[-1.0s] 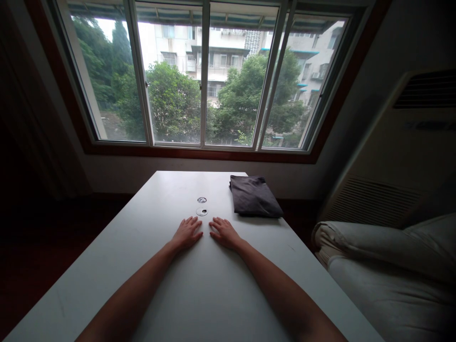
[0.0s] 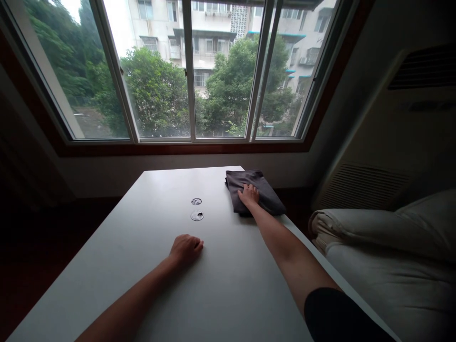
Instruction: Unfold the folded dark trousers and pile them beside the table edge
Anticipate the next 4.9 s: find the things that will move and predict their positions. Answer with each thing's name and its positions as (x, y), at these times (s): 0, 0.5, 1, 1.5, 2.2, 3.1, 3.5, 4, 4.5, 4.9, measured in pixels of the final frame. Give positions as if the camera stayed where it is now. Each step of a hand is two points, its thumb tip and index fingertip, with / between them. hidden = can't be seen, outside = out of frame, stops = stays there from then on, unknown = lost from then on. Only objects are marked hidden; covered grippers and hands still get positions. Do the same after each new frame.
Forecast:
brownish grey trousers: (255, 192) (250, 189) (219, 214) (223, 257) (221, 282) (129, 284) (113, 286) (116, 275) (106, 245) (105, 240)
left hand: (203, 241)/(197, 252) (203, 239)/(195, 250) (186, 224)/(181, 211) (202, 331)/(209, 331) outside (97, 315)/(114, 298) (154, 245)/(144, 223) (154, 236)/(160, 224) (140, 218)/(141, 211) (143, 210)/(140, 207)
right hand: (241, 190)/(244, 186) (251, 175)/(249, 175) (204, 248)/(204, 250) (232, 197)/(241, 193) (220, 199)/(218, 197) (189, 188)/(193, 186) (180, 202)/(177, 201) (230, 192)/(229, 191) (239, 193)/(238, 192) (238, 175)/(237, 177)

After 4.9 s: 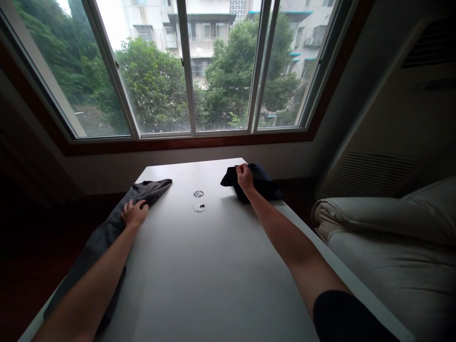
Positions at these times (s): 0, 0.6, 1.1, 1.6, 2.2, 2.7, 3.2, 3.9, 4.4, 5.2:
brownish grey trousers: (111, 233) (100, 256) stops
black trousers with striped waistband: (249, 183) (216, 220) (224, 257) (237, 251) (199, 247) (191, 260) (83, 222) (115, 248) (107, 251) (107, 251)
navy blue trousers: (266, 185) (266, 185) (266, 185) (266, 185) (266, 185) (266, 185) (266, 185) (266, 185) (246, 183) (233, 254)
left hand: (146, 204)/(143, 201) (204, 259)/(212, 246) (204, 243)/(202, 222) outside/(268, 336) (183, 323)/(189, 309) (161, 309)/(191, 271) (80, 247)/(81, 219) (158, 222)/(157, 217) (167, 206)/(170, 206) (229, 320)/(224, 302)
right hand: (237, 167)/(236, 170) (220, 187)/(221, 190) (224, 192)/(235, 188) (216, 197)/(225, 192) (224, 194)/(224, 191) (213, 198)/(217, 192) (183, 180)/(183, 177) (237, 191)/(241, 186) (243, 179)/(240, 180) (228, 196)/(235, 192)

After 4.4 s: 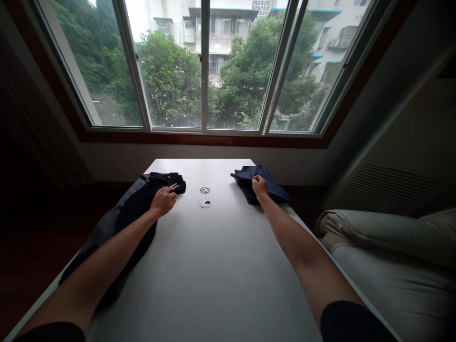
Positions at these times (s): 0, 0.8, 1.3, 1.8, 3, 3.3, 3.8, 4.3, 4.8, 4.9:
navy blue trousers: (259, 183) (239, 250) (203, 263) (89, 233) (123, 238) stops
plain black trousers: hidden (262, 186) (262, 186) (262, 186) (260, 185) (244, 186) (232, 204) (245, 251) (240, 263) (236, 262)
left hand: (176, 198)/(178, 199) (229, 313)/(224, 296) outside/(144, 338) (64, 244)/(77, 224) (153, 204)/(154, 192) (173, 202)/(175, 190) (215, 217)/(221, 215) (241, 263)/(233, 264) (202, 311)/(219, 308) (194, 305)/(210, 304)
right hand: (252, 180)/(249, 181) (236, 195)/(242, 193) (220, 206)/(222, 202) (198, 171)/(197, 168) (257, 178)/(255, 177) (238, 197)/(237, 198) (248, 187)/(247, 188) (234, 189)/(245, 186) (243, 186)/(243, 186) (242, 185)/(242, 185)

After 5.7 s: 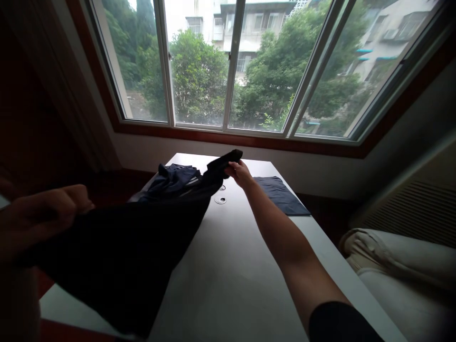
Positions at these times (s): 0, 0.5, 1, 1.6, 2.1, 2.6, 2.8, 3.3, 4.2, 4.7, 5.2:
slate blue-grey trousers: (280, 196) (280, 196) (284, 193) (261, 201) (236, 242) (165, 182) (162, 195) (156, 204) stops
right hand: (228, 161)/(231, 160) (235, 184)/(236, 183) (267, 191)/(266, 190) (238, 216)/(234, 216) (242, 205)/(247, 198) (215, 165)/(218, 159) (214, 181)/(216, 177) (229, 220)/(226, 212) (232, 221)/(229, 212) (250, 209)/(247, 209) (246, 211)/(242, 212)

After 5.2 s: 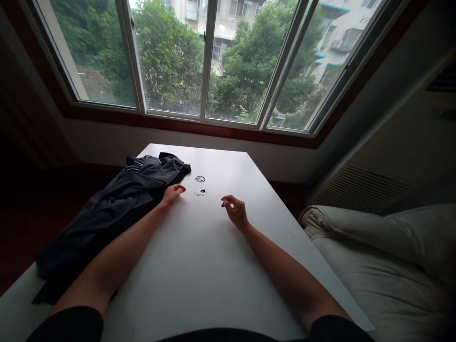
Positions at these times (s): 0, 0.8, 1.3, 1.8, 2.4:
left hand: (183, 189)/(185, 190) (192, 204)/(193, 197) (197, 211)/(198, 199) (201, 217)/(202, 203) (201, 218)/(202, 204)
right hand: (225, 200)/(221, 201) (211, 214)/(209, 210) (209, 213)/(208, 204) (210, 222)/(208, 208) (211, 222)/(209, 210)

